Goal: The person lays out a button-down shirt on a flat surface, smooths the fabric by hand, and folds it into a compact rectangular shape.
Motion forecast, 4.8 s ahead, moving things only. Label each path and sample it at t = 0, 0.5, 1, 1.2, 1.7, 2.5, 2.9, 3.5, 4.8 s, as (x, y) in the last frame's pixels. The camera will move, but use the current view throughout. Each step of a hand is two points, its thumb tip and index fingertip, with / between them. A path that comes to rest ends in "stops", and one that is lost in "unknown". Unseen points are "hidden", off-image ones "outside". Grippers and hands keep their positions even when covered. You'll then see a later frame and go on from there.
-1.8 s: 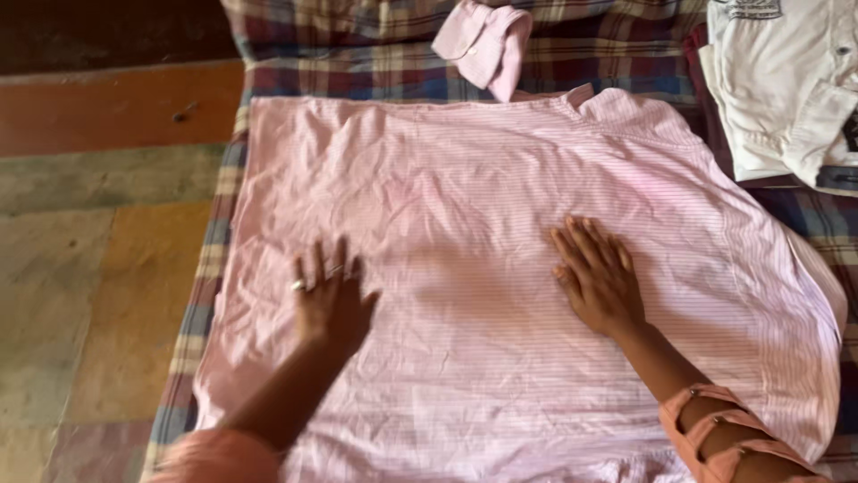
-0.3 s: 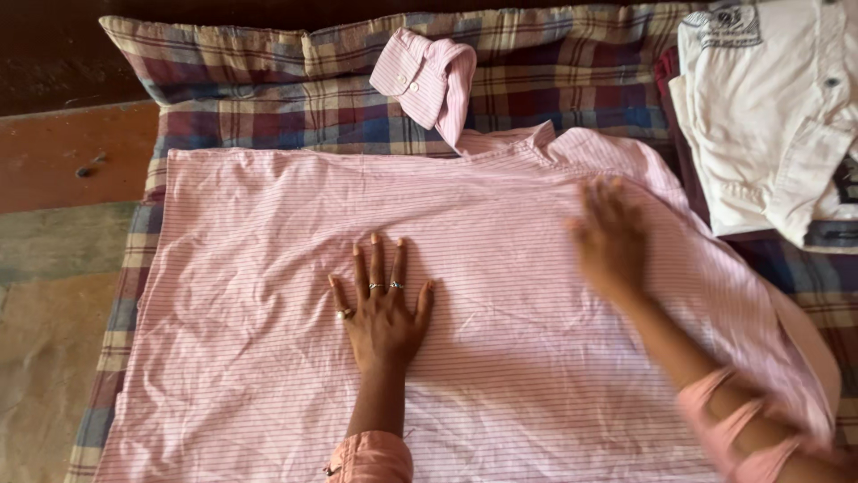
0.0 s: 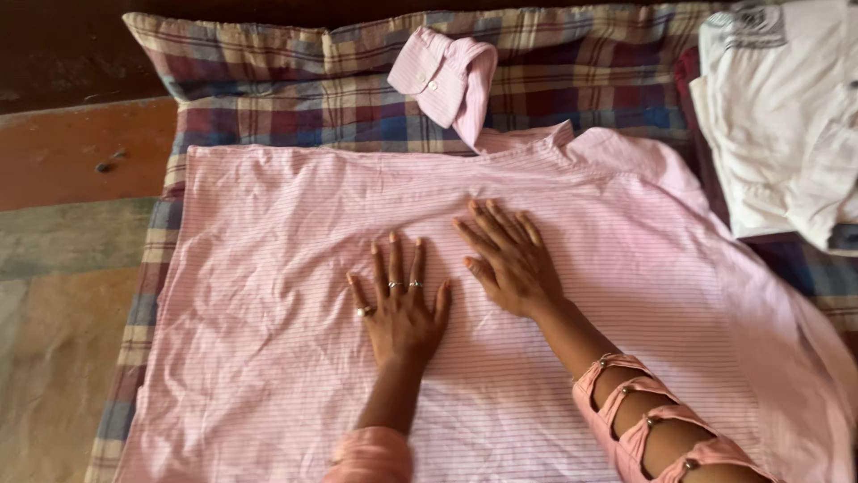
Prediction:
left hand: (450, 283)/(421, 241) (298, 246)/(271, 208) (321, 204)/(299, 167) (278, 217)/(256, 181) (315, 259)/(309, 220) (341, 262)/(307, 229) (418, 289)/(388, 245) (418, 287)/(386, 243) (543, 383)/(524, 329)
right hand: (464, 260)/(457, 218) (477, 257)/(464, 220) (479, 258)/(465, 222) (477, 258)/(464, 221) (482, 256)/(467, 219) (481, 253)/(466, 216) (477, 253)/(465, 216) (593, 272)/(609, 229) (560, 376)/(563, 329)

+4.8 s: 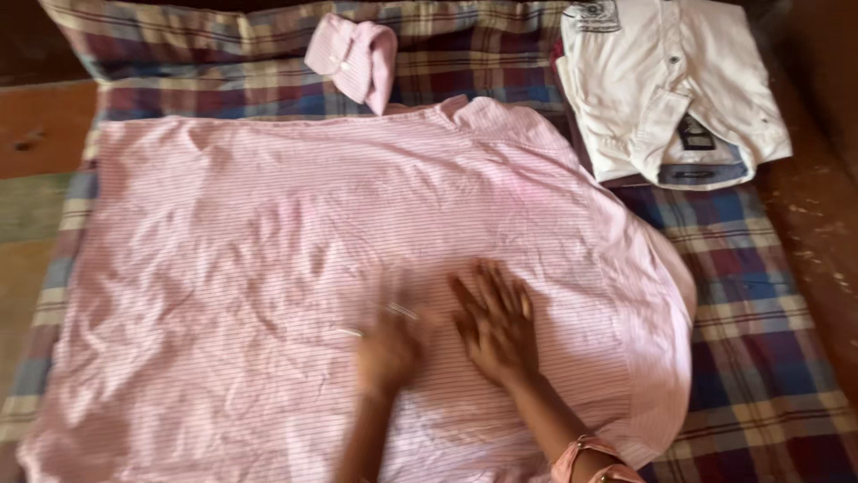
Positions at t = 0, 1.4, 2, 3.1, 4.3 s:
pink striped button-down shirt: (369, 302) (369, 302) (369, 302) (369, 302) (378, 320)
left hand: (441, 320)/(421, 273) (411, 374)/(401, 330) (191, 467)/(152, 430) (334, 452)/(315, 408) (214, 453)/(202, 463)
right hand: (453, 312)/(454, 272) (540, 357)/(555, 312) (546, 361)/(557, 318) (587, 387)/(594, 372) (463, 380)/(467, 374)

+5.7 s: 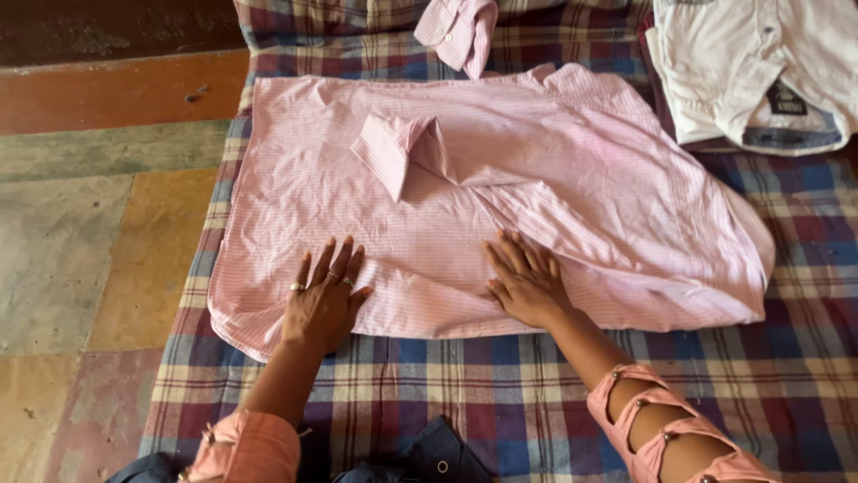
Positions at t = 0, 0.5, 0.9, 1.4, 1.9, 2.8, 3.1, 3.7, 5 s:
pink striped button-down shirt: (469, 221) (469, 221) (460, 220) (454, 216) stops
left hand: (369, 289)/(360, 248) (377, 278)/(356, 239) (362, 315)/(320, 270) (246, 321)/(244, 321) (244, 286)/(209, 284) (212, 315)/(185, 305) (311, 301)/(301, 265) (311, 284)/(289, 258) (444, 284)/(430, 252)
right hand: (487, 286)/(488, 246) (467, 314)/(478, 265) (501, 293)/(506, 278) (520, 258)/(524, 248) (472, 262)/(477, 237) (468, 332)/(431, 322) (460, 299)/(455, 259) (518, 272)/(529, 235) (532, 267)/(542, 235)

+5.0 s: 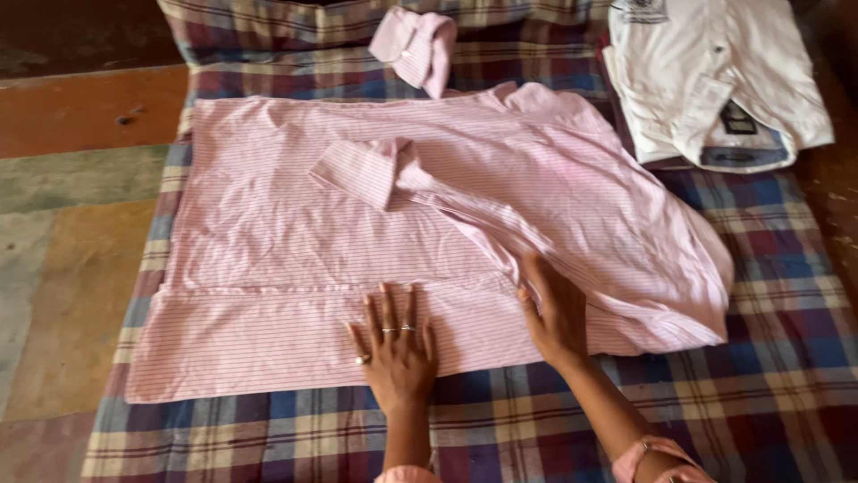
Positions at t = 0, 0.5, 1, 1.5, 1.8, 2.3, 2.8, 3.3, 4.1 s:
pink striped button-down shirt: (429, 241) (427, 240) (427, 247) (423, 245) (418, 242) (428, 248) (428, 248) (432, 245) (446, 248)
left hand: (426, 319)/(409, 284) (423, 321)/(406, 284) (422, 320)/(406, 283) (442, 311)/(417, 276) (515, 321)/(508, 277) (493, 325)/(492, 283) (335, 292)/(305, 261) (412, 215)/(388, 175) (273, 208)/(263, 197)
right hand: (520, 294)/(529, 259) (651, 276)/(666, 287) (538, 342)/(543, 296) (689, 318)/(701, 315) (684, 303)/(704, 306) (571, 312)/(577, 269) (565, 278)/(572, 254) (546, 258)/(556, 226) (549, 256)/(572, 221)

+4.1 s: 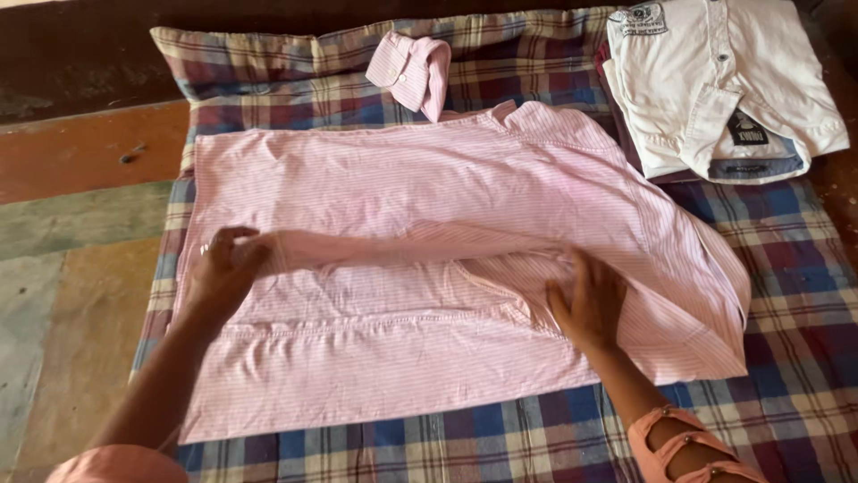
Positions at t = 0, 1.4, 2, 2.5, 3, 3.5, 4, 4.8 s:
pink striped button-down shirt: (442, 279) (442, 285) (429, 282) (434, 282) (434, 282) (434, 282) (422, 280) (416, 276)
left hand: (266, 248)/(256, 236) (206, 369)/(186, 361) (190, 393)/(170, 354) (323, 389)/(301, 347) (323, 390)/(302, 349) (271, 400)/(243, 357) (218, 374)/(185, 366) (194, 344)/(184, 337)
right hand: (547, 281)/(569, 245) (585, 307)/(583, 296) (610, 380)/(594, 367) (487, 376)/(480, 331) (568, 327)/(573, 288) (446, 366)/(430, 327) (441, 366)/(428, 327) (437, 365)/(426, 326)

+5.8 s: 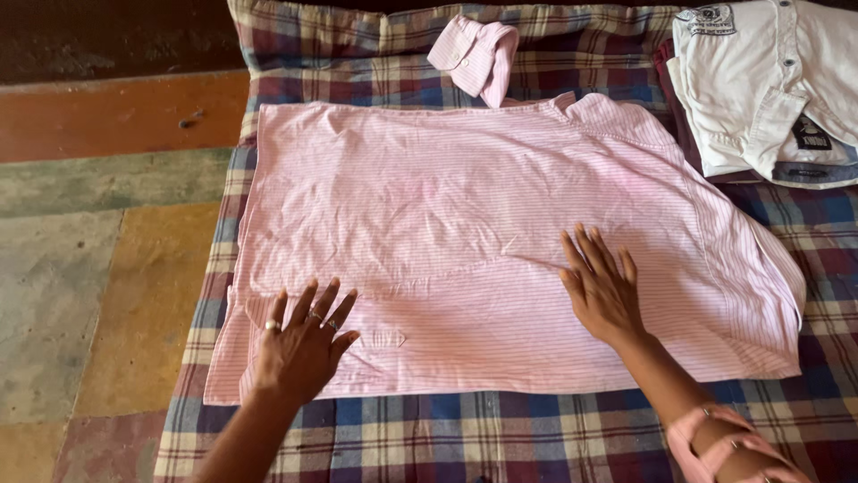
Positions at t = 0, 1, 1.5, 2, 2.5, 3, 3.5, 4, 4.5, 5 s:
pink striped button-down shirt: (496, 255) (496, 255) (496, 255) (496, 255) (496, 255) (477, 264) (480, 271) (486, 289) (485, 292) (483, 285)
left hand: (355, 332)/(352, 293) (477, 238)/(460, 203) (486, 229)/(464, 193) (459, 207)/(436, 165) (415, 183)/(397, 144) (399, 145)/(398, 104) (353, 162)/(354, 146) (285, 251)/(302, 231) (329, 230)/(332, 226) (270, 213)/(249, 196)
right hand: (566, 274)/(568, 236) (555, 260)/(559, 223) (536, 270)/(549, 220) (652, 250)/(645, 181) (623, 192)/(625, 149) (612, 156)/(633, 109) (635, 174)/(649, 149) (682, 225)/(659, 202) (557, 191)/(553, 165) (515, 208)/(525, 174)

